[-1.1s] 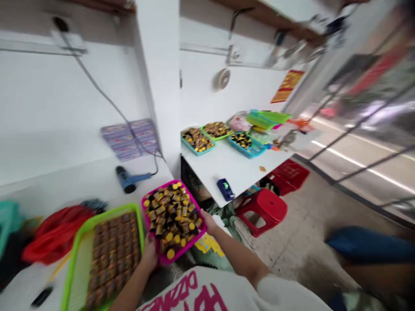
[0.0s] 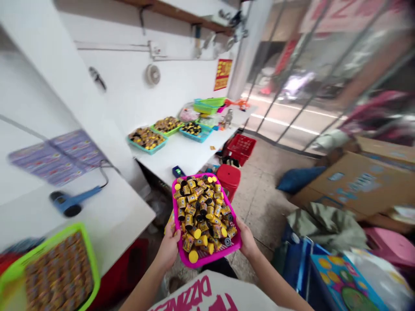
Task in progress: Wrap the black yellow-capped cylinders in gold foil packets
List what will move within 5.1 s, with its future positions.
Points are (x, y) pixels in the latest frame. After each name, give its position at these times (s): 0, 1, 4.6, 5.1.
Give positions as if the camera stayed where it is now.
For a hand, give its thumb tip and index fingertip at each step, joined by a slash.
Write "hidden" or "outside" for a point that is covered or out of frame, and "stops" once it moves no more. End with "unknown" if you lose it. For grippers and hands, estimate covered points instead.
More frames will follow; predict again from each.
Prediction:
pink basket of wrapped cylinders: (205, 218) (302, 171) hidden hidden
left hand: (184, 227)/(178, 219) (286, 168)/(280, 165) (307, 259)/(298, 258) outside
right hand: (234, 217)/(228, 215) (329, 181)/(321, 182) (253, 210)/(250, 216) (214, 309)/(216, 302)

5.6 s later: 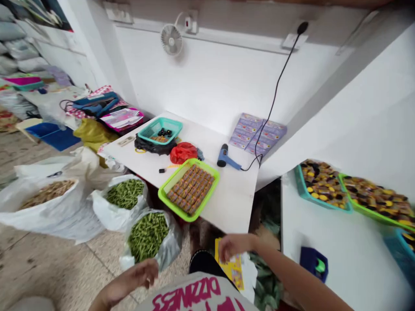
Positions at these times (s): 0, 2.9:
blue heat gun: (224, 156) (249, 186)
right hand: (219, 248)/(222, 242) (243, 198)/(244, 198)

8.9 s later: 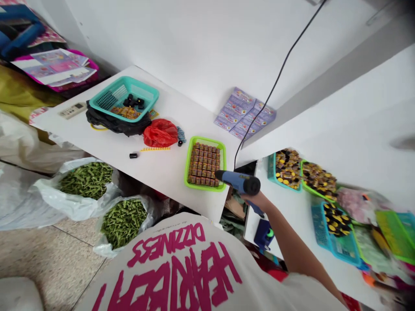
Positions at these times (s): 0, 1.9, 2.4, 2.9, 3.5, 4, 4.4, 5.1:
blue heat gun: (239, 182) (204, 219) (257, 210) (235, 172) (218, 158) (243, 166) (252, 171) (227, 167)
right hand: (239, 195)/(242, 195) (215, 230)/(213, 218) (260, 224)/(258, 216) (234, 181)/(234, 186) (219, 168)/(221, 171) (242, 177)/(243, 181) (248, 180)/(248, 186) (228, 179)/(230, 182)

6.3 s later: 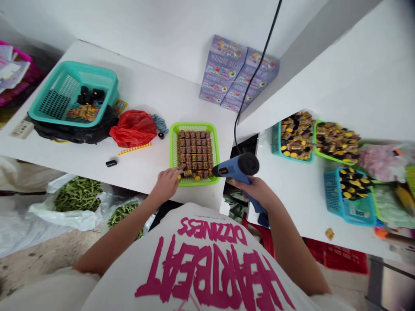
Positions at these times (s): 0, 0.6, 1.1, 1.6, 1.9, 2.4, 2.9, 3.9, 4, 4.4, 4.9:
blue heat gun: (237, 168) (248, 168) (221, 157) (253, 159) (280, 165) (230, 162) (230, 154) (218, 171) (228, 167) (245, 159) (212, 149)
left hand: (179, 178)/(183, 172) (198, 198)/(201, 194) (168, 192)/(174, 187) (198, 171)/(201, 167) (212, 187)/(215, 179) (176, 169)/(181, 164) (189, 182)/(192, 179) (149, 174)/(156, 170) (167, 167)/(172, 163) (203, 180)/(203, 173) (173, 195)/(177, 185)
right hand: (234, 182)/(239, 186) (244, 182)/(244, 185) (219, 172)/(223, 175) (248, 175)/(252, 178) (267, 177)/(267, 182) (229, 177)/(231, 179) (226, 169)/(228, 171) (219, 186)/(223, 187) (226, 181)/(230, 186) (237, 172)/(241, 178) (210, 164)/(214, 166)

